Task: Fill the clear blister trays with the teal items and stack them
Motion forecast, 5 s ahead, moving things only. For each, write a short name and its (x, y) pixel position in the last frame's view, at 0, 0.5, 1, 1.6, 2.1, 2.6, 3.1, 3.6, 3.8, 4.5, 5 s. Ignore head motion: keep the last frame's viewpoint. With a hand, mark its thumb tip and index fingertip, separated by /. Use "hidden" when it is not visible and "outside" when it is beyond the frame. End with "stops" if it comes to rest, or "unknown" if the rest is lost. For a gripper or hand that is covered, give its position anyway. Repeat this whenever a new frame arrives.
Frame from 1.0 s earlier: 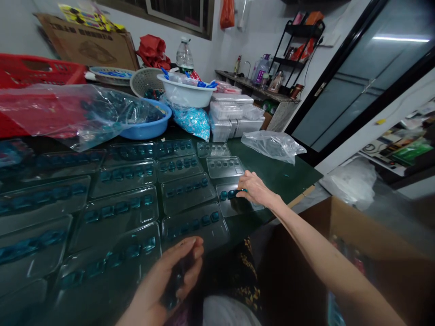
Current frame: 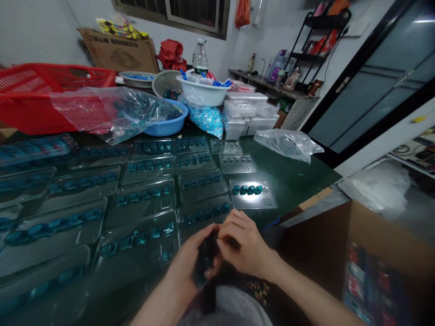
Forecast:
handful of teal pieces: (206, 257) (209, 263) (213, 257) (218, 259) (220, 252) (209, 241) (207, 243) (202, 248) (198, 251) (200, 244) (177, 231)
teal plastic piece: hidden hidden (229, 230) (233, 240) (242, 233) (265, 189) stops
teal plastic piece: hidden hidden hidden hidden hidden hidden hidden (220, 226) (221, 217) (219, 206) (224, 158)
left hand: (214, 226)/(220, 233) (224, 231)/(223, 236) (228, 231)/(229, 242) (234, 232)/(233, 239) (239, 225)/(244, 223) (218, 218)/(223, 226) (219, 217)/(225, 213) (213, 220)/(225, 224) (209, 219)/(214, 216) (213, 213)/(216, 210) (184, 205)/(195, 209)
right hand: (223, 239)/(225, 244) (234, 232)/(235, 237) (234, 231)/(236, 221) (243, 247)/(235, 238) (255, 234)/(250, 232) (270, 186)/(268, 185) (265, 190)/(262, 179) (223, 231)/(220, 225) (225, 223)/(221, 216) (223, 206)/(219, 199) (224, 158)/(223, 157)

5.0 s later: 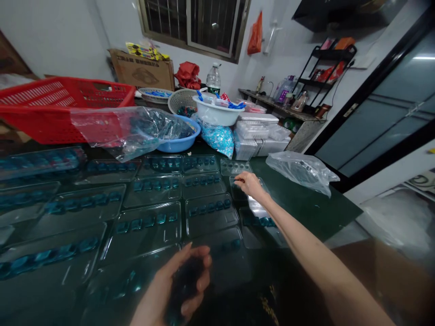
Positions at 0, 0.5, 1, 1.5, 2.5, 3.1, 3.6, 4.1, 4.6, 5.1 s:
handful of teal pieces: (185, 283) (175, 281) (174, 284) (174, 284) (183, 311) (195, 305) (188, 288) (181, 287) (179, 290) (190, 270)
teal plastic piece: (236, 181) (237, 182) (236, 185) (232, 187) (201, 246) (211, 259) (236, 193) (233, 187) (231, 189) (242, 185)
clear blister tray: (246, 187) (246, 187) (246, 187) (244, 191) (242, 195) (242, 195) (242, 195) (242, 195) (240, 192) (255, 190)
left hand: (195, 245)/(207, 250) (188, 243)/(200, 251) (187, 247)/(198, 255) (189, 245)/(199, 253) (196, 254)/(203, 265) (208, 257)/(208, 273) (204, 247)/(214, 250) (195, 246)/(204, 249) (194, 248)/(204, 251) (193, 235)/(207, 234)
right hand: (236, 182)/(234, 180) (238, 183)/(234, 182) (235, 186)/(235, 184) (234, 190)/(232, 190) (209, 252)/(199, 245) (214, 266)/(208, 263) (238, 196)/(235, 194) (233, 188)/(231, 186) (234, 188)/(231, 188) (243, 185)/(243, 186)

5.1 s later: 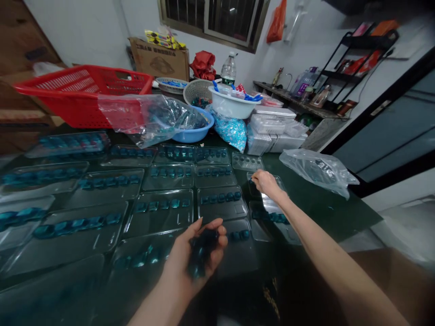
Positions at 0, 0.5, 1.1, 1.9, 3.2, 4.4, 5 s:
handful of teal pieces: (202, 250) (201, 242) (205, 268) (201, 265) (200, 280) (176, 292) (187, 285)
teal plastic piece: hidden hidden (218, 227) (214, 234) (219, 245) (198, 260) (208, 250)
left hand: (205, 220)/(218, 220) (200, 218)/(212, 221) (214, 234)/(218, 228) (211, 236)/(211, 235) (215, 248)/(210, 259) (189, 265)/(183, 263) (201, 251)/(196, 249)
right hand: (254, 178)/(253, 180) (197, 287)/(194, 281) (225, 229)/(220, 225) (216, 244)/(214, 235) (233, 230)/(230, 233) (250, 225)/(243, 223) (224, 265)/(216, 268)

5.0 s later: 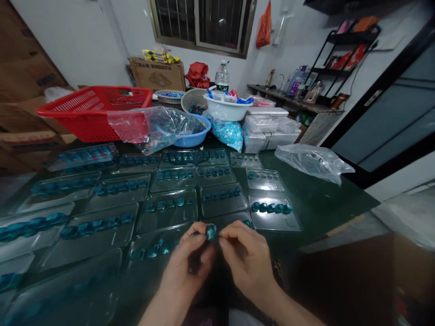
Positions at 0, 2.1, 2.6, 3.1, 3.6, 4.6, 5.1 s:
handful of teal pieces: (194, 262) (148, 262) (213, 261) (210, 249) (208, 238) (219, 250) (225, 256)
teal plastic piece: (211, 233) hidden (237, 235) (258, 173) stops
teal plastic piece: hidden hidden hidden hidden hidden (231, 225) (239, 233)
left hand: (204, 234)/(201, 234) (163, 224)/(165, 224) (228, 236)/(229, 234) unknown
right hand: (224, 243)/(217, 245) (166, 234)/(141, 235) (245, 235)/(240, 228) (259, 170)/(261, 170) (255, 172)/(258, 173) (237, 229)/(236, 229) (241, 244)/(242, 234)

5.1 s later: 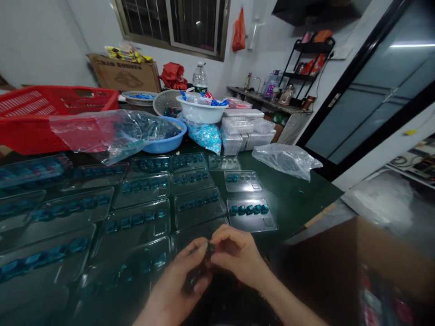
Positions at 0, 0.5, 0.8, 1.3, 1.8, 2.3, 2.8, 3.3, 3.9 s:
handful of teal pieces: (194, 277) (205, 270) (206, 271) (196, 263) (186, 259) (187, 259) hidden hidden (219, 194)
teal plastic piece: (210, 247) (218, 240) (219, 240) (248, 176) (242, 175) (241, 175) (241, 178) hidden hidden
left hand: (207, 246)/(206, 247) (215, 237)/(214, 242) (219, 236)/(217, 244) (209, 231)/(212, 233) (202, 230)/(200, 230) (203, 232)/(201, 232) (209, 217)/(210, 215) unknown
right hand: (211, 260)/(212, 249) (221, 246)/(228, 242) (225, 253)/(219, 243) (249, 178)/(249, 176) (243, 175)/(242, 173) (241, 174)/(242, 178) (240, 176)/(235, 175) (236, 177)/(237, 176) (236, 172)/(232, 168)

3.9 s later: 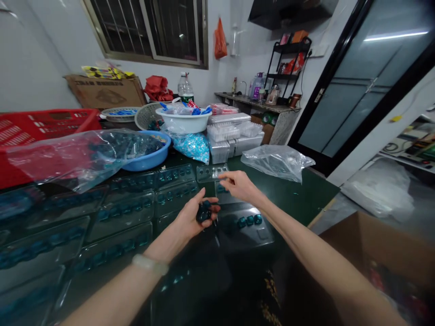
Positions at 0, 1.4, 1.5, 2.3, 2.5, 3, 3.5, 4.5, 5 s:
handful of teal pieces: (204, 212) (212, 244) (212, 245) (219, 248) (221, 241) (199, 235) (198, 237) (202, 232) (211, 236)
teal plastic piece: hidden (226, 222) (225, 225) (232, 224) (233, 221) (240, 184) (239, 185) stops
left hand: (208, 188)/(219, 200) (229, 222)/(231, 229) (227, 228)/(228, 232) (233, 226)/(232, 238) (236, 219)/(234, 230) (211, 213)/(217, 221) (209, 215)/(216, 223) (204, 210)/(210, 214) (215, 213)/(219, 218)
right hand: (222, 184)/(218, 180) (232, 222)/(230, 225) (232, 225)/(230, 229) (237, 229)/(232, 220) (238, 225)/(234, 219) (244, 182)/(239, 179) (239, 183)/(239, 182) (209, 241)/(205, 233) (225, 224)/(222, 229)

